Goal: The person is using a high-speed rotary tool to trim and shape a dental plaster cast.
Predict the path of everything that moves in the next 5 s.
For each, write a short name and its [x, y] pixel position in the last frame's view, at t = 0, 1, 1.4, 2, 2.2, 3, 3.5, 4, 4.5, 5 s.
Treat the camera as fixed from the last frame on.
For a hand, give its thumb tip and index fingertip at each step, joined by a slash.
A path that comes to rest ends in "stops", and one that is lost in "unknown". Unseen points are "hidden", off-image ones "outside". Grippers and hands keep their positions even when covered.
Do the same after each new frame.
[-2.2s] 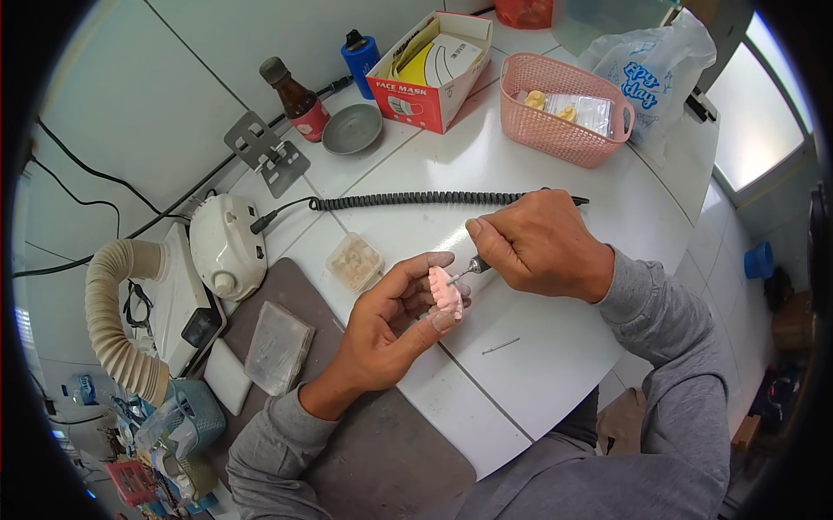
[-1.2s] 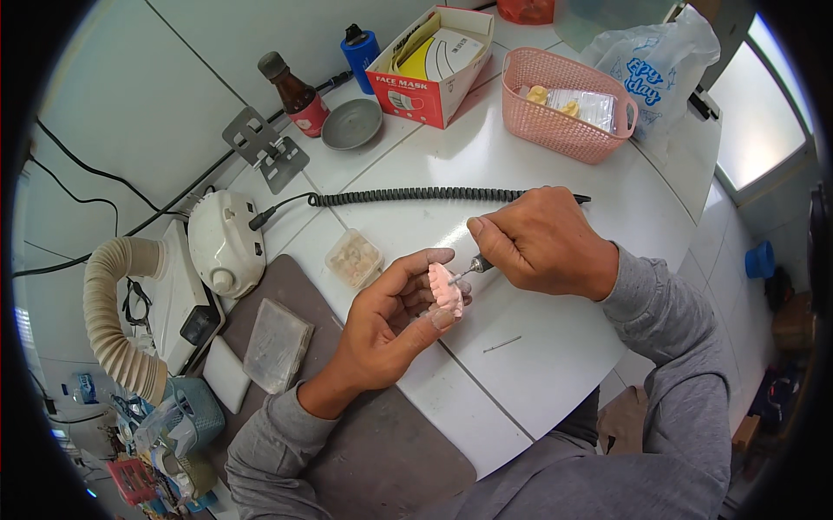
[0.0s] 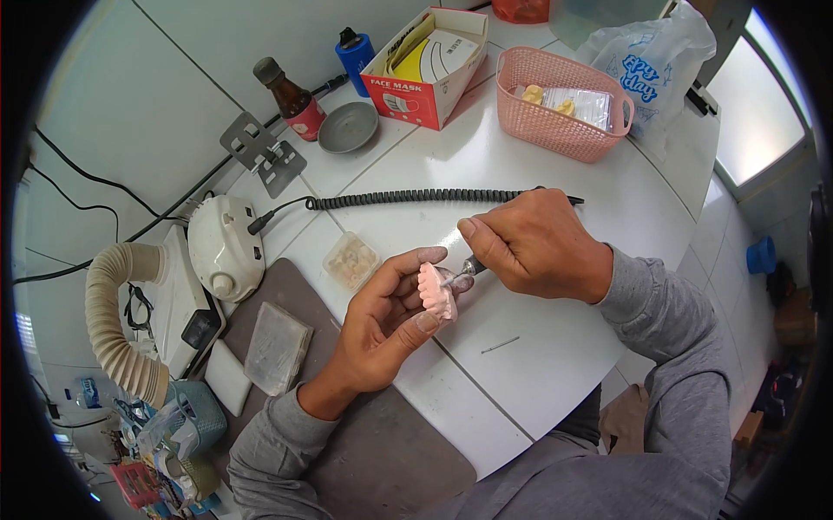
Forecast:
pink dental plaster cast: [436, 291] [435, 290] [432, 290] [431, 284] [432, 283] [434, 280] [435, 274] stops
rotary handpiece with coiled cord: [475, 264] [477, 274] [473, 275] [476, 272] [476, 275] [482, 274] [489, 265] [490, 261] [492, 254] [486, 248]
right hand: [469, 229]/[505, 251] [469, 240]/[497, 259] [466, 241]/[492, 261] [470, 238]/[498, 257] [469, 241]/[501, 259] [478, 234]/[512, 251] [491, 223]/[516, 243] [491, 220]/[517, 242] [490, 211]/[517, 233] [483, 210]/[502, 234]

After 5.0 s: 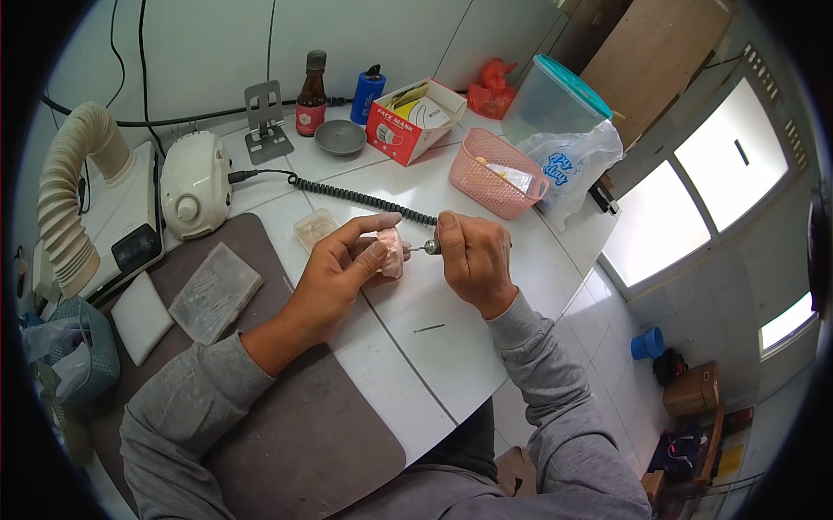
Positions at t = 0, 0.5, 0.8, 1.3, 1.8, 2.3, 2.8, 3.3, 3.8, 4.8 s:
pink dental plaster cast: [392, 252] [398, 261] [400, 264] [397, 271] [397, 269] [388, 253] [392, 251] [397, 266] [401, 271] [402, 274]
rotary handpiece with coiled cord: [433, 247] [435, 253] [434, 253] [433, 257] [435, 260] [440, 250] [443, 250] [422, 266] stops
left hand: [386, 245]/[396, 218] [392, 238]/[403, 231] [397, 247]/[405, 237] [397, 249]/[403, 239] [395, 251]/[400, 236] [376, 237]/[390, 216] [384, 243]/[398, 218] [387, 251]/[410, 231] [392, 253]/[414, 235] [392, 258]/[418, 243]
right hand: [442, 215]/[445, 242] [445, 222]/[450, 247] [445, 223]/[452, 249] [443, 227]/[454, 252] [446, 227]/[456, 252] [448, 219]/[455, 248] [450, 218]/[449, 248] [428, 233]/[439, 259] [427, 233]/[432, 257] [426, 239]/[429, 260]

